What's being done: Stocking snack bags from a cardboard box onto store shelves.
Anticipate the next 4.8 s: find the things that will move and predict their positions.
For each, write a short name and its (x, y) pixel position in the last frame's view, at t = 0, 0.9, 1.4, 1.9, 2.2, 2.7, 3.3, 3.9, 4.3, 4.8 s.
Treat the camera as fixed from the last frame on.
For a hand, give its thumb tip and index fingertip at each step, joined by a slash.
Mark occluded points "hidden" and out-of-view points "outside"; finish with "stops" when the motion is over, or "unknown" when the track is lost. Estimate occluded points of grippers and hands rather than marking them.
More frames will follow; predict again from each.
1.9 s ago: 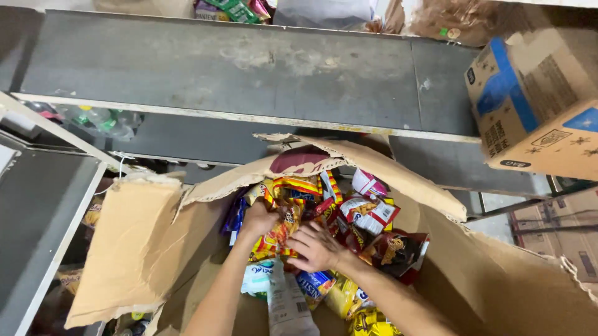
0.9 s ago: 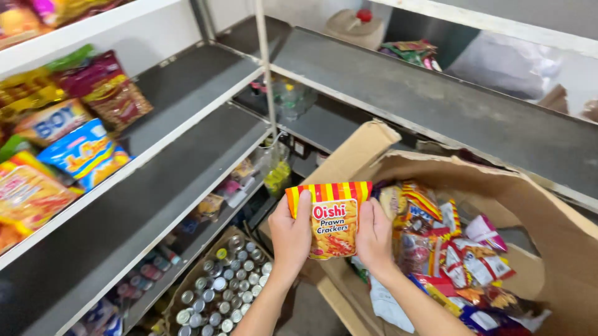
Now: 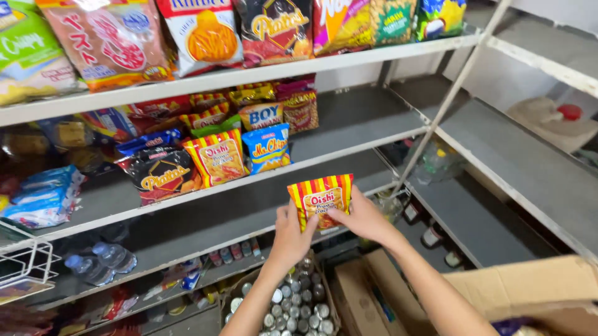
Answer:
Oishi Prawn Crackers bag with red and yellow stripes: (322, 203) (309, 117) (308, 110) (304, 105) (299, 104) (304, 108) stops
left hand: (315, 218)/(296, 192) (323, 151)/(306, 131) (324, 145)/(307, 133) (326, 141)/(307, 128) (324, 141)/(303, 132) (329, 144)/(308, 134) (339, 199)/(341, 192) (465, 294)/(469, 288) outside outside
right hand: (333, 208)/(338, 187) (322, 119)/(324, 110) (321, 108)/(325, 103) (311, 115)/(324, 93) (300, 129)/(293, 105) (324, 127)/(320, 109) (395, 209)/(391, 188) outside outside outside

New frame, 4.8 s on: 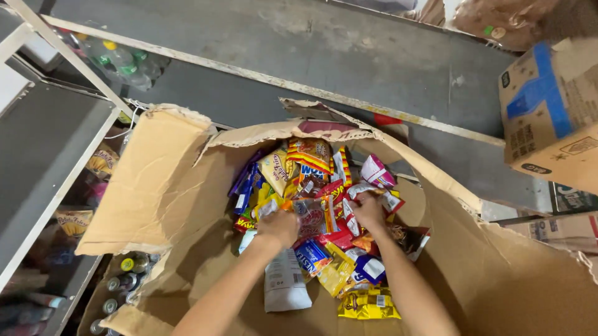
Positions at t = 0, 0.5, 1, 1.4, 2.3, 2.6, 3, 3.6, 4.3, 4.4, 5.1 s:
red Nagaraya cracker nuts bag: (332, 198) (341, 194) (319, 190) (255, 236) outside outside outside outside outside outside outside
left hand: (296, 224)/(291, 226) (347, 236)/(334, 194) (324, 201)/(314, 182) (242, 234)/(241, 228) outside outside outside outside outside outside outside
right hand: (350, 202)/(356, 197) (357, 206)/(354, 210) (332, 161)/(336, 169) (273, 186)/(262, 189) outside outside outside outside outside outside outside

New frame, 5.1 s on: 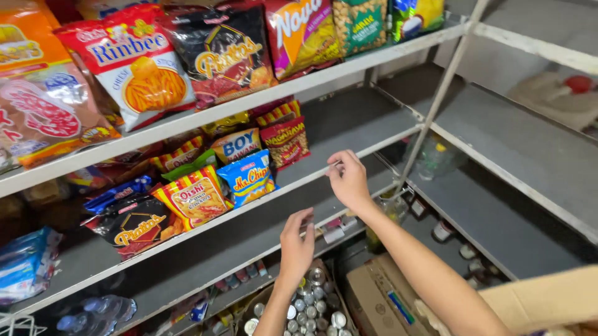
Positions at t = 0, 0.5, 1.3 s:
left hand: (311, 225)/(311, 209) (415, 314)/(422, 304) outside
right hand: (333, 168)/(331, 162) (488, 329)/(492, 328) outside

